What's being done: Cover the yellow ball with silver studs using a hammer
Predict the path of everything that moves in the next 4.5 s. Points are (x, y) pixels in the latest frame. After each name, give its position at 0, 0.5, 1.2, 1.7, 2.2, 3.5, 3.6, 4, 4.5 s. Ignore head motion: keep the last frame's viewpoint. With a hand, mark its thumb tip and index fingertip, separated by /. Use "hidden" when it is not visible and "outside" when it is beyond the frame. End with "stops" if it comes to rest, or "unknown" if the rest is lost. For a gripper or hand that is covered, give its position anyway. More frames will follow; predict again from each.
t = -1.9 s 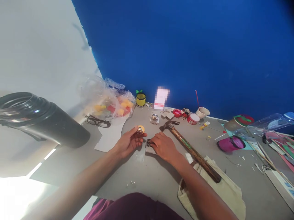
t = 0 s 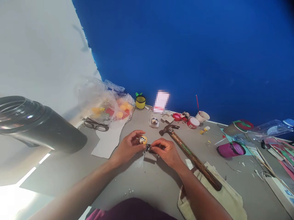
yellow ball with silver studs: (143, 140) (146, 141) (147, 144) (147, 145) (146, 145) (150, 143) (149, 143) (147, 142) (147, 141)
claw hammer with wooden handle: (189, 152) (189, 152) (189, 152) (189, 152) (189, 152) (180, 141) (181, 139) (175, 143) (179, 142)
left hand: (146, 146)/(145, 135) (150, 148)/(149, 136) (152, 151)/(150, 142) (152, 150)/(149, 143) (151, 149)/(148, 144) (155, 150)/(154, 138) (154, 148)/(152, 138) (152, 147)/(152, 141) (151, 146)/(152, 141)
right hand: (152, 147)/(151, 148) (153, 148)/(153, 147) (153, 149)/(153, 148) (151, 148)/(153, 148) (152, 147)/(152, 148) (177, 143)/(179, 141) (180, 144)/(180, 141) (171, 147)/(168, 144) (171, 146)/(168, 145)

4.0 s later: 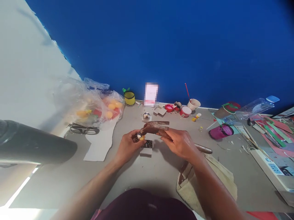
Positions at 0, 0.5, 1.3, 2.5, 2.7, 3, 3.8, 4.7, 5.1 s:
claw hammer with wooden handle: (166, 133) (169, 132) (171, 128) (181, 141) stops
right hand: (164, 137)/(161, 135) (163, 136)/(161, 135) (169, 130)/(169, 127) (143, 145)/(146, 145) (144, 145)/(146, 147) (146, 140)/(147, 140) (148, 141)/(148, 140) stops

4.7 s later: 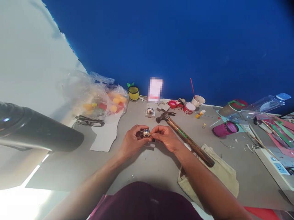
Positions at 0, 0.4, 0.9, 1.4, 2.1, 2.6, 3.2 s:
yellow ball with silver studs: (146, 133) (145, 132) (145, 131) (147, 130) (143, 127) (140, 125) (142, 123)
claw hammer with wooden handle: (184, 136) (184, 136) (184, 136) (184, 136) (173, 119) (165, 123) (173, 118)
left hand: (150, 138)/(148, 129) (151, 136)/(146, 131) (150, 134)/(145, 128) (152, 134)/(148, 125) (147, 130)/(144, 124) (144, 129)/(142, 124) (146, 129)/(145, 118)
right hand: (150, 135)/(152, 136) (149, 134)/(151, 136) (150, 132)/(151, 133) (152, 129)/(152, 129) (172, 121)/(172, 118) (162, 126)/(159, 125) (170, 121)/(169, 114)

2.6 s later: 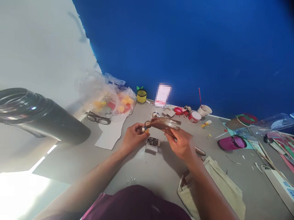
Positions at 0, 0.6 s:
claw hammer with wooden handle: (170, 130) (178, 126)
left hand: (148, 134)/(147, 129) (151, 135)/(150, 123)
right hand: (167, 133)/(164, 132) (175, 129)/(174, 121)

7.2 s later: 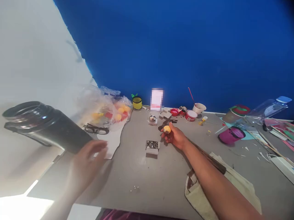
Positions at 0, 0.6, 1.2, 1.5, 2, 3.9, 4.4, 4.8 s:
yellow ball with silver studs: (167, 130) (165, 133) (163, 133) (162, 134) (163, 130) (164, 133) (164, 133) (166, 134)
right hand: (168, 122)/(161, 131) (168, 122)/(159, 132) (165, 125)/(163, 137) (165, 126)/(164, 138) (164, 128)/(162, 137) (169, 127)/(162, 140) (171, 125)/(163, 137) (170, 124)/(166, 136)

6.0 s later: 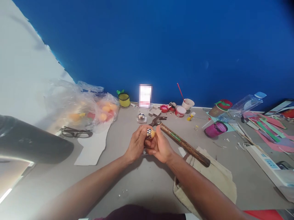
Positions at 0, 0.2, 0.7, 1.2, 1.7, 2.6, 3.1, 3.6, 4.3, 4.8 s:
yellow ball with silver studs: (150, 133) (148, 133) (148, 135) (144, 126) (129, 127) (131, 128) (134, 130) (137, 134) (138, 136) (138, 138)
silver stud: hidden hidden hidden hidden hidden hidden (145, 133) (144, 134) (142, 137) (142, 138)
left hand: (147, 128)/(154, 130) (145, 127)/(152, 129) (145, 128)/(153, 129) (145, 125)/(149, 124) (125, 123)/(132, 123) (133, 133)/(131, 123) (135, 135)/(135, 124) (140, 138)/(139, 126) (142, 140)/(143, 131) (142, 141)/(143, 135)
right hand: (156, 124)/(148, 136) (152, 129)/(145, 134) (150, 132)/(145, 139) (154, 128)/(143, 135) (142, 143)/(143, 145) (143, 141)/(142, 144) (146, 132)/(146, 133) (146, 133)/(146, 134) (143, 137)/(143, 138) (142, 139)/(144, 139)

